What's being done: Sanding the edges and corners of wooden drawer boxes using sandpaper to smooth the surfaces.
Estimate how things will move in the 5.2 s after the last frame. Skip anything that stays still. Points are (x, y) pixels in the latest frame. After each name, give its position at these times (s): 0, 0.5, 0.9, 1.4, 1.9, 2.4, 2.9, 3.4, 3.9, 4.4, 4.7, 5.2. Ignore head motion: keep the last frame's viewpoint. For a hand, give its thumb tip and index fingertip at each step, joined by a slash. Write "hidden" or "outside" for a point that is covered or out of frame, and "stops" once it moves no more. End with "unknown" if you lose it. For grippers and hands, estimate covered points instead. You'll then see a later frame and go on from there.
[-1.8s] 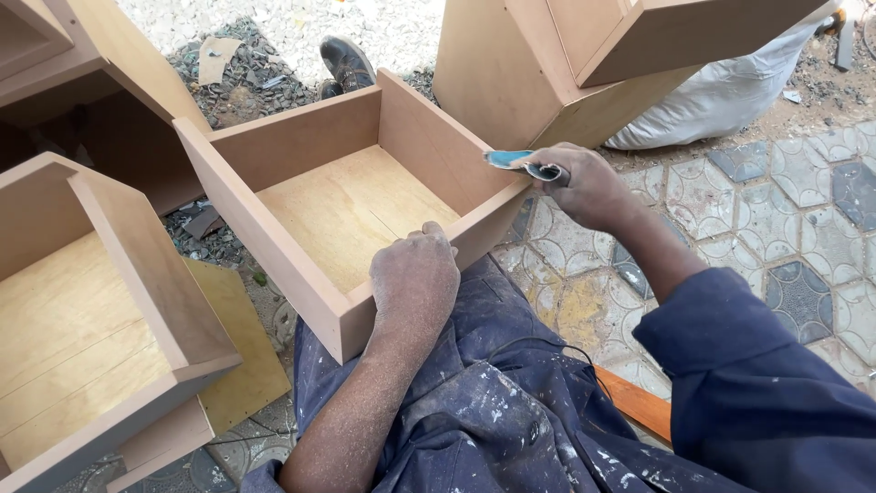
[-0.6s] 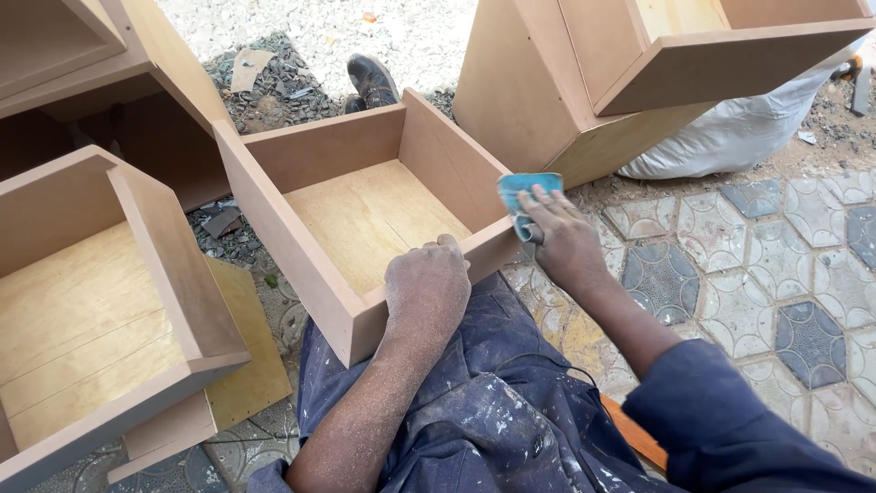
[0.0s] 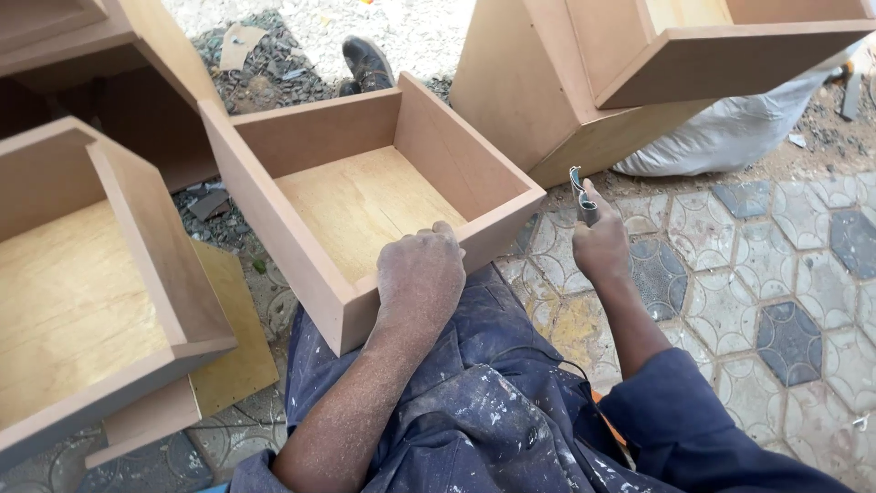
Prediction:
folded blue-backed sandpaper: (582, 196) (553, 191) (524, 200) (527, 195) (546, 188) (482, 214) (518, 199) (518, 216) (519, 210) (505, 209) (549, 189) (536, 272)
left hand: (454, 257)/(431, 244) (457, 254)/(438, 237) (457, 254)/(440, 235) (450, 255)/(438, 233) (450, 255)/(434, 234) (446, 254)/(433, 235) (454, 256)/(433, 236) (456, 256)/(432, 246) (459, 257)/(431, 247) (459, 257)/(436, 246) (457, 258)/(434, 247) (453, 255)/(446, 228)
right hand: (580, 223)/(584, 180) (573, 212)/(549, 196) (526, 214)/(522, 210) (533, 205)/(534, 206) (559, 202)/(554, 200) (476, 240)/(490, 233) (522, 214)/(521, 214) (505, 233)/(501, 212) (509, 227)/(503, 210) (498, 231)/(493, 218) (550, 205)/(542, 198) (554, 279)/(539, 281)

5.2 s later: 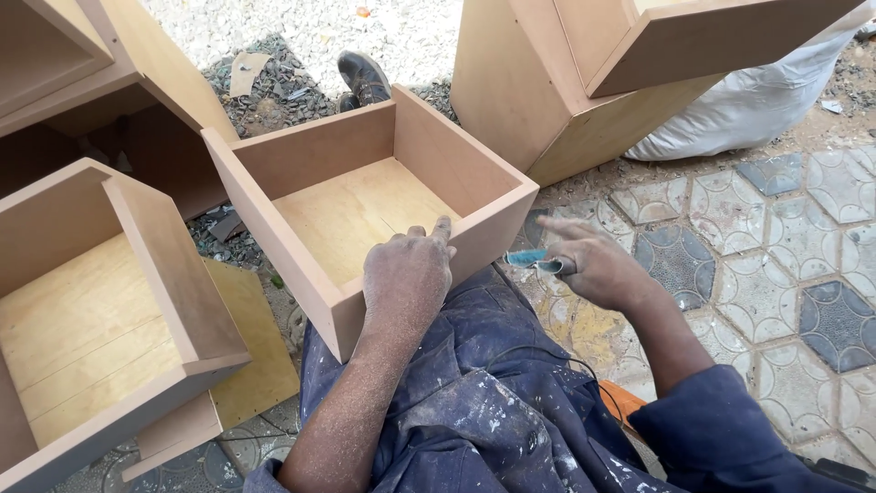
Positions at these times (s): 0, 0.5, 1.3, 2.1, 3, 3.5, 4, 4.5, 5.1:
wooden drawer box: (367, 216) (368, 218) (367, 221) (364, 225) (366, 222) (369, 225) (365, 212) (366, 214) (384, 222)
folded blue-backed sandpaper: (537, 260) (483, 282) (505, 243) (506, 260) (470, 299) (515, 260) (399, 337) (401, 339) (487, 257)
left hand: (446, 253)/(438, 227) (448, 252)/(435, 228) (456, 251)/(437, 247) (450, 249)/(438, 240) (450, 247)/(431, 240) (398, 264)/(391, 268) (347, 214)/(387, 200) (356, 207)/(396, 203) (410, 273)/(408, 262)
right hand: (555, 266)/(541, 269) (496, 287)/(497, 288) (521, 263)/(518, 245) (522, 272)/(521, 257) (478, 301)/(483, 294) (534, 272)/(536, 257) (423, 333)/(431, 330) (431, 339)/(427, 332) (509, 269)/(501, 255)

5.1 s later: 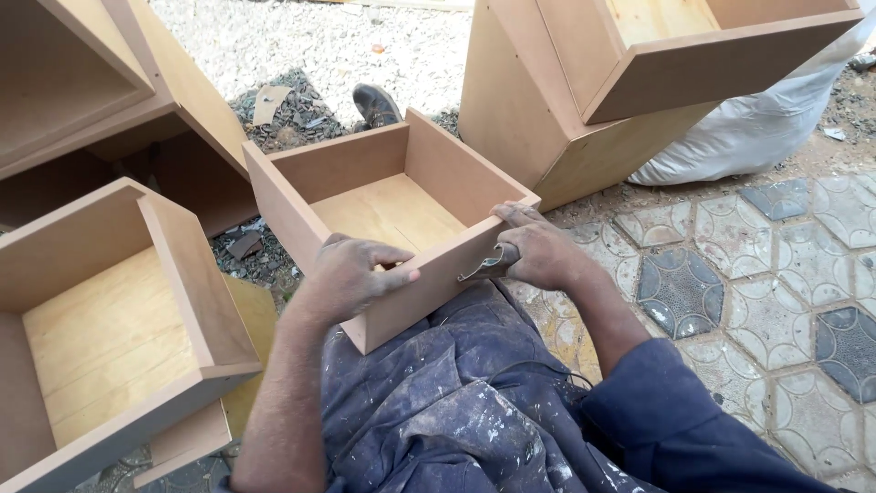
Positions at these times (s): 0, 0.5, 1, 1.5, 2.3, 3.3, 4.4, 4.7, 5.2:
wooden drawer box: (390, 226) (413, 231) (421, 237) (422, 221) (401, 216) (398, 232) (335, 219) (337, 192) (377, 171)
folded blue-backed sandpaper: (490, 262) (474, 315) (583, 302) (575, 236) (566, 222) (546, 266) (515, 218) (517, 186) (556, 144)
left hand: (412, 272)/(411, 263) (423, 286)/(402, 272) (498, 279)/(465, 261) (504, 268)/(470, 259) (496, 259)/(465, 258) (490, 271)/(456, 264) (453, 254)/(425, 253) (440, 245)/(419, 230) (485, 192)/(440, 211)
right hand: (511, 274)/(504, 260) (502, 331)/(500, 315) (577, 323)/(581, 318) (559, 246)/(567, 223) (550, 232)/(555, 228) (532, 279)/(538, 258) (492, 231)/(505, 206) (497, 202)/(501, 182) (536, 163)/(548, 123)

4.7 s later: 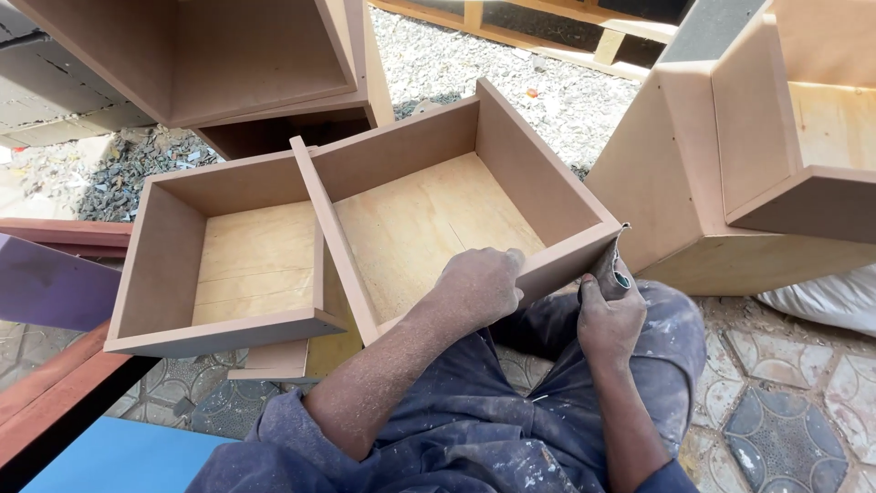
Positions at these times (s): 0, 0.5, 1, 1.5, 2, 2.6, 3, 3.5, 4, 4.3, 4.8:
wooden drawer box: (445, 222) (483, 216) (471, 210) (482, 202) (491, 200) (480, 200) (473, 200) (470, 200) (477, 199) (476, 202) (469, 204)
folded blue-backed sandpaper: (612, 264) (663, 237) (625, 247) (646, 224) (657, 227) (649, 211) (657, 210) (632, 249) (618, 245) (621, 248) (615, 252)
left hand: (519, 295)/(504, 275) (575, 263)/(527, 266) (604, 250)/(626, 221) (604, 246)/(621, 225) (610, 239)/(632, 215) (604, 238)/(629, 213) (601, 242)/(625, 211) (597, 243)/(612, 216) (602, 238)/(615, 216) (598, 240)/(613, 217) (596, 246)/(605, 222)
right hand: (586, 273)/(597, 256) (637, 249)/(661, 216) (608, 250)/(628, 220) (631, 245)/(639, 214) (655, 228)/(652, 207) (634, 225)/(651, 187) (629, 233)/(644, 195) (607, 257)/(609, 239) (603, 264)/(617, 227) stops

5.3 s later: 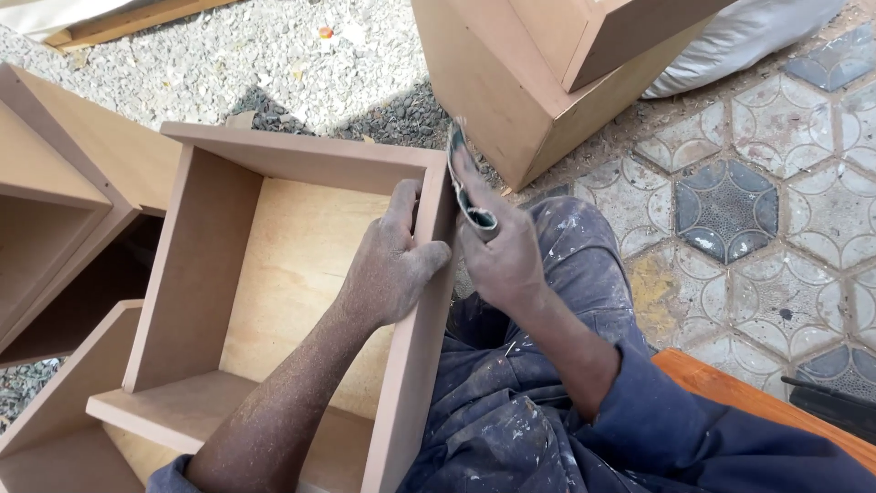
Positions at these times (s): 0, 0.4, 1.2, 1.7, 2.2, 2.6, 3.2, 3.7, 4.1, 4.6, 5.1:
wooden drawer box: (285, 308) (291, 303) (296, 304) (285, 310) (287, 313) (280, 316) (266, 318) (272, 318) (294, 318) (336, 294) (324, 302)
folded blue-backed sandpaper: (468, 185) (489, 179) (477, 213) (485, 190) (470, 209) (475, 214) (465, 155) (495, 210) (523, 194) (583, 242) (533, 202)
left hand: (440, 254)/(438, 206) (435, 259)/(440, 209) (437, 261)/(441, 210) (439, 249)/(438, 208) (438, 202)/(449, 213) (421, 202)/(455, 211) (428, 213)/(446, 206) (461, 230)/(441, 173) (470, 266)/(471, 201) (511, 308)/(534, 251) (448, 386)/(459, 321)
right hand: (468, 213)/(454, 145) (489, 216)/(458, 175) (472, 242)/(467, 184) (484, 226)/(467, 190) (466, 240)/(456, 177) (465, 245)/(453, 202) (455, 203)/(444, 147) (486, 239)/(479, 203) (510, 224)/(518, 182) (596, 264)/(568, 232) (555, 218)/(527, 202)

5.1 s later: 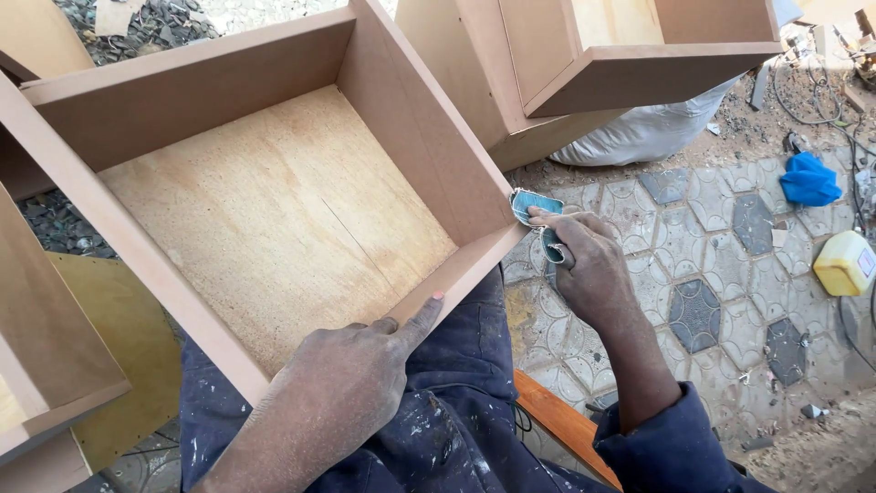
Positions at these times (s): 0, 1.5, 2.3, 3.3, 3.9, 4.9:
wooden drawer box: (267, 199) (273, 205) (278, 211) (284, 203) (297, 182) (288, 210)
folded blue-backed sandpaper: (539, 219) (533, 276) (460, 369) (530, 284) (513, 280) (434, 367)
left hand: (389, 365)/(424, 298) (405, 355)/(430, 298) (426, 338)/(411, 344) (425, 284)/(413, 303) (390, 306)/(392, 311) (345, 358)/(331, 352)
right hand: (551, 242)/(534, 216) (543, 279)/(525, 276) (477, 377)/(490, 386) (538, 293)/(549, 291) (519, 288)/(530, 289) (435, 377)/(436, 367)

